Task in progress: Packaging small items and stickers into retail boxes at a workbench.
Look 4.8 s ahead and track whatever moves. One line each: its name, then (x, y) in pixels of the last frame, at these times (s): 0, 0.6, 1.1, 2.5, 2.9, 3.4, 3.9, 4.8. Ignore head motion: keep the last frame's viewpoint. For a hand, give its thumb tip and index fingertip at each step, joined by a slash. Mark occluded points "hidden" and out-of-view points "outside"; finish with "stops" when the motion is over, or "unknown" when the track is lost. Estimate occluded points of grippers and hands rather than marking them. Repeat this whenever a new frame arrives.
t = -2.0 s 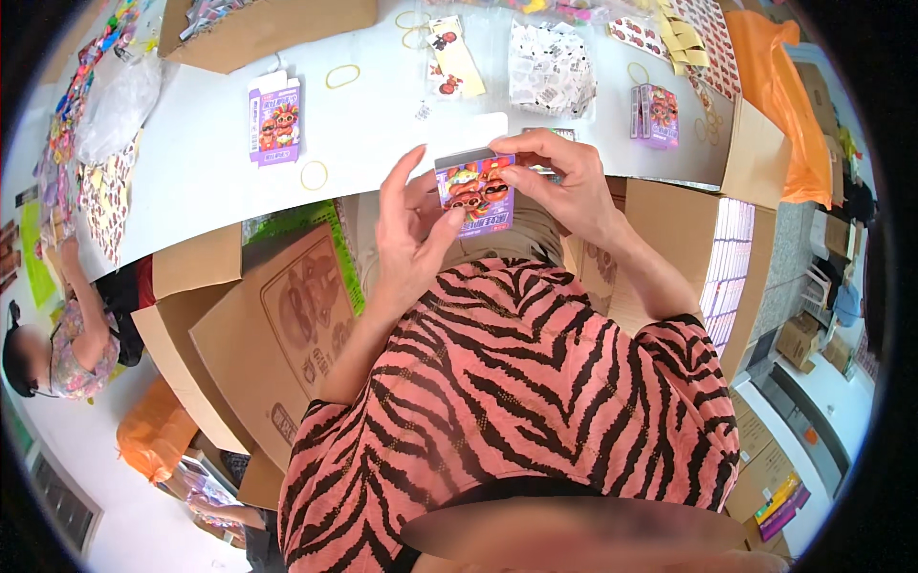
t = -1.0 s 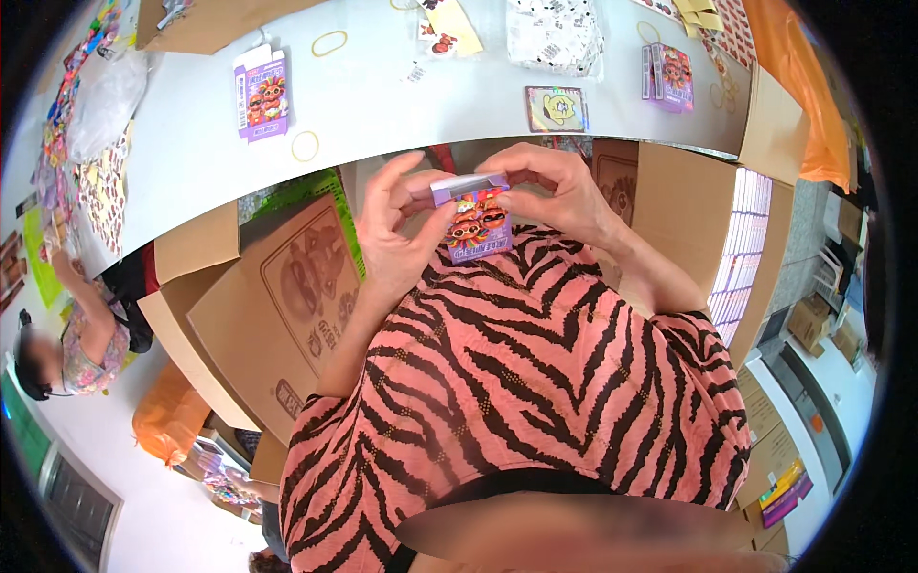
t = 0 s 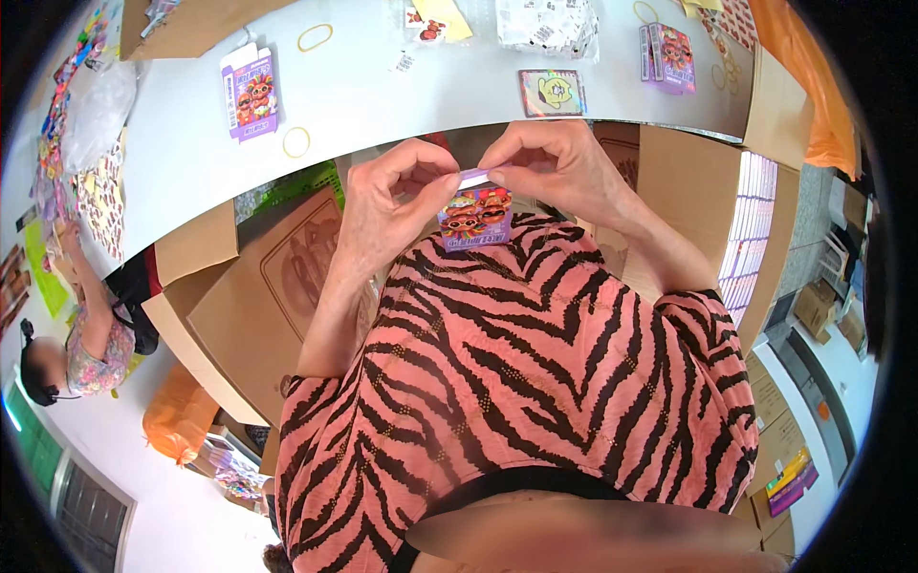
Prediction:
purple cartoon retail box: (475, 211) (473, 207) (467, 208) (453, 207) (450, 211) (453, 202) (458, 210) (468, 200)
left hand: (450, 180)/(450, 173) (436, 192)/(442, 180) (429, 193)/(434, 182) (442, 184)/(441, 167) (442, 178)/(454, 170) (439, 191)/(443, 173) (444, 199)/(446, 183) (448, 188)/(444, 170)
right hand: (495, 175)/(489, 175) (503, 196)/(479, 175) (495, 186)/(483, 178) (475, 200)/(463, 143) (471, 203)/(458, 148) (474, 196)/(455, 156) (479, 199)/(459, 175) (481, 185)/(463, 166)

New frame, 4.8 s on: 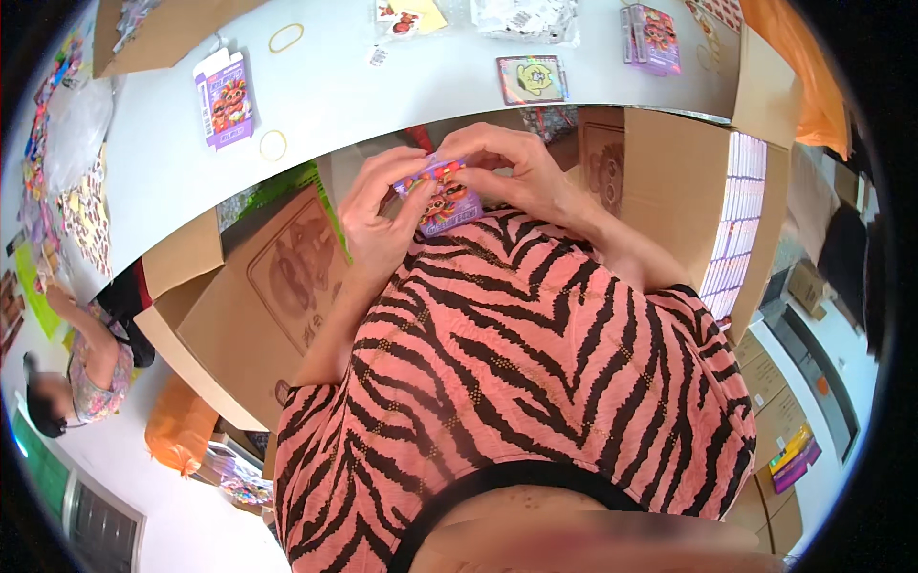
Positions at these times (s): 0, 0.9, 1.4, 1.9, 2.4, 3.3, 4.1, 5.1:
purple cartoon retail box: (445, 196) (660, 38) (651, 35) (661, 35) stops
purple cartoon retail box: (225, 100) (225, 100) (223, 94) (251, 74) (381, 114) (381, 116) (399, 152) (415, 111)
left hand: (425, 183)/(420, 165) (239, 115)/(201, 109) (264, 95)/(197, 98) (313, 85)/(218, 72) (414, 140)/(392, 72) (436, 122)/(385, 74) (449, 188)/(453, 108) (463, 125)/(378, 84)
right hand: (459, 178)/(440, 160) (672, 25)/(680, 12) (649, 30)/(650, 6) (450, 47)/(434, 11) (427, 57)/(407, 47) (420, 136)/(408, 111) (453, 114)/(400, 50) (455, 106)/(461, 89)

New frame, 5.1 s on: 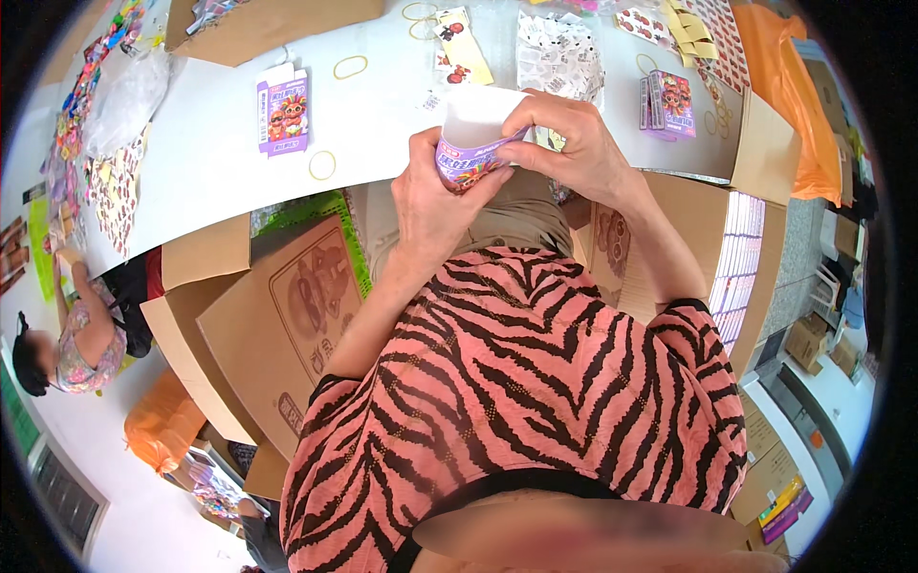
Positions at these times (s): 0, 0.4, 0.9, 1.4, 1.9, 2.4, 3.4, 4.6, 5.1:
purple cartoon retail box: (473, 150) (464, 159) (467, 191) (475, 214) (476, 224) (469, 182) (461, 168) (450, 166) (449, 155)
left hand: (504, 173)/(435, 124) (476, 157)/(432, 137) (456, 193)/(397, 146) (461, 208)/(443, 170) (463, 215)/(456, 197) (491, 223)/(407, 147) (472, 190)/(425, 129) (473, 185)/(411, 132) (475, 177)/(408, 122)
right hand: (502, 153)/(509, 139) (489, 150)/(485, 107) (496, 173)/(475, 129) (501, 192)/(489, 174) (504, 208)/(498, 193) (499, 179)/(508, 110) (494, 147)/(467, 127) (490, 156)/(463, 123) (487, 157)/(471, 116)

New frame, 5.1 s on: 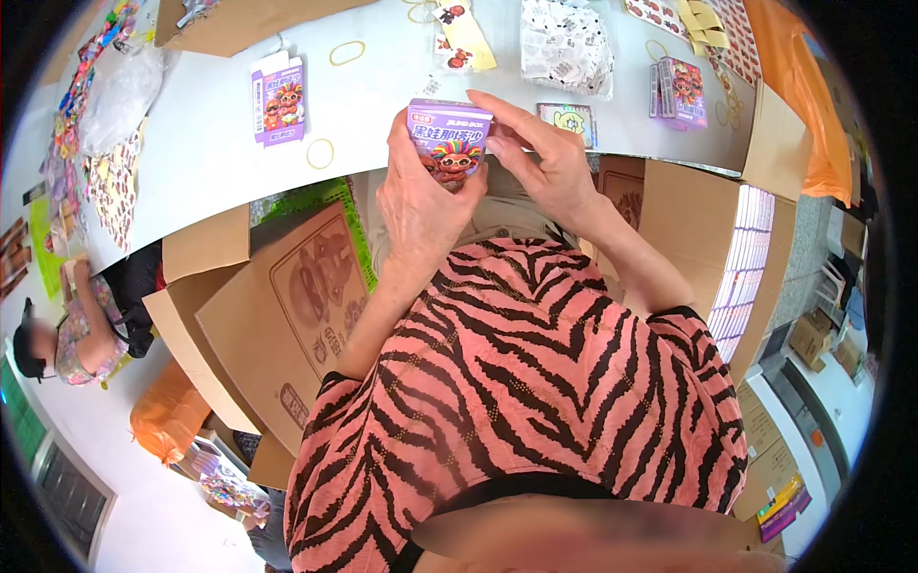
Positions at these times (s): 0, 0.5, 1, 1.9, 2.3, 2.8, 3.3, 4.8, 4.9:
purple cartoon retail box: (449, 143) (481, 174) (470, 169) (396, 135) (405, 136) (439, 133) (421, 130) (451, 125) (464, 116)
small cartoon sticker: (450, 14) (450, 14) (450, 14) (459, 15) (450, 40) (430, 99) hidden hidden hidden
small white QR label: hidden hidden hidden hidden hidden hidden hidden (535, 18) (494, 63)
left hand: (477, 166)/(407, 109) (477, 163)/(420, 109) (431, 139)/(432, 126) (420, 147)/(409, 127) (427, 150)/(418, 129) (454, 151)/(443, 121) (443, 143)/(429, 118) (456, 145)/(441, 116) (478, 140)/(466, 109)
right hand: (489, 145)/(472, 102) (501, 142)/(481, 118) (512, 162)/(491, 122) (476, 19)/(463, 1) (480, 17)/(479, 7) (455, 86)/(447, 80) (482, 18)/(473, 11) (543, 26)/(527, 8) (510, 64)/(485, 49)

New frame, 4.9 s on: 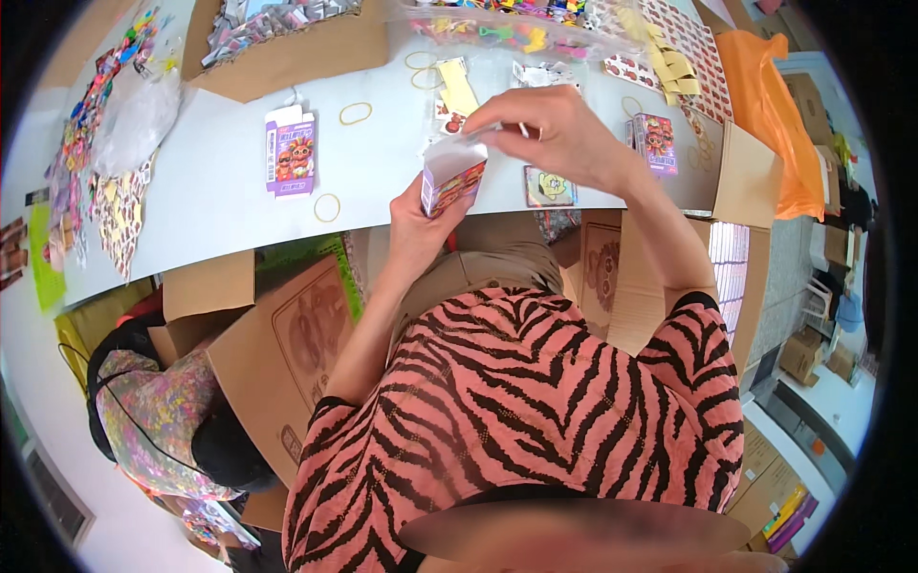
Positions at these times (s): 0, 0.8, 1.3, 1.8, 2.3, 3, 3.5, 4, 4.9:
purple cartoon retail box: (453, 178) (393, 148) (408, 153) (408, 152) (403, 151) (407, 178) (421, 201) (423, 219) (449, 218)
flat blue foil packet: hidden hidden hidden hidden (298, 15) (397, 149) (411, 197) (427, 219) (437, 187)
left hand: (465, 199)/(456, 171) (404, 164)/(392, 143) (416, 164)/(404, 151) (417, 162)/(404, 151) (416, 160)/(402, 154) (424, 191)/(411, 165) (434, 213)/(417, 184) (437, 224)/(421, 189) (476, 233)/(461, 200)
right hand: (494, 133)/(474, 119) outside (249, 23)/(254, 19) (270, 4)/(271, 3) (277, 9)/(292, 2) (444, 118)/(433, 108) (468, 179)/(452, 170) (476, 207)/(463, 201) (487, 232)/(479, 165)

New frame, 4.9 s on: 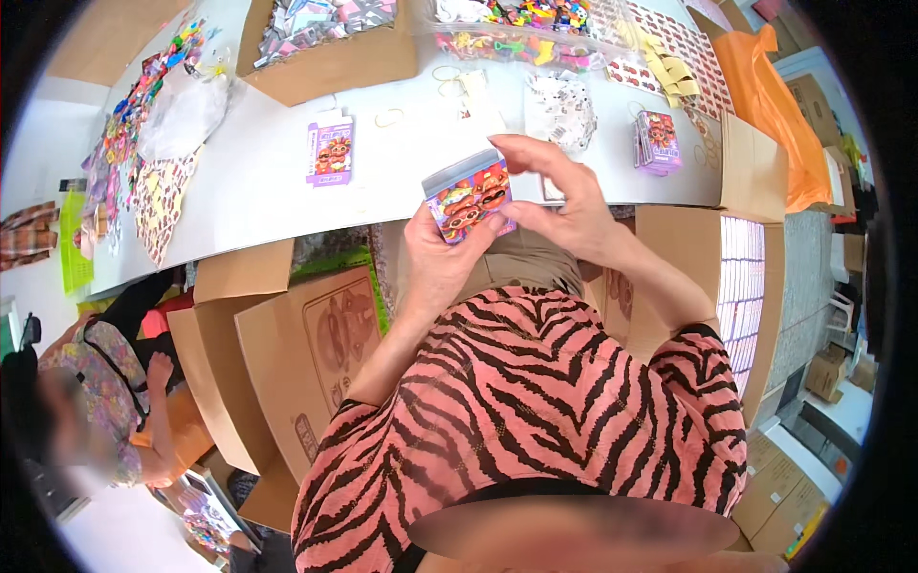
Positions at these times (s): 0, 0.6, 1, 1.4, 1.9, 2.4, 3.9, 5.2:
purple cartoon retail box: (469, 198) (487, 226) (489, 211) (404, 168) (423, 174) (428, 181) (424, 168) (450, 172)
flat blue foil packet: (459, 169) (486, 221) (489, 210) (449, 184) (417, 165) (423, 175) (422, 160) (444, 150)
left hand: (494, 215)/(481, 186) (498, 228)/(483, 197) (501, 213)/(487, 181) (425, 174)/(416, 160) (440, 183)/(427, 170) (442, 190)/(431, 175) (443, 179)/(430, 166) (476, 197)/(465, 173)
right hand: (503, 209)/(494, 146) (513, 221)/(511, 184) (521, 207)/(514, 167) (600, 65)/(590, 50) (590, 39)/(570, 28) (552, 20)/(551, 15) (533, 29)/(533, 24) (456, 138)/(435, 122)

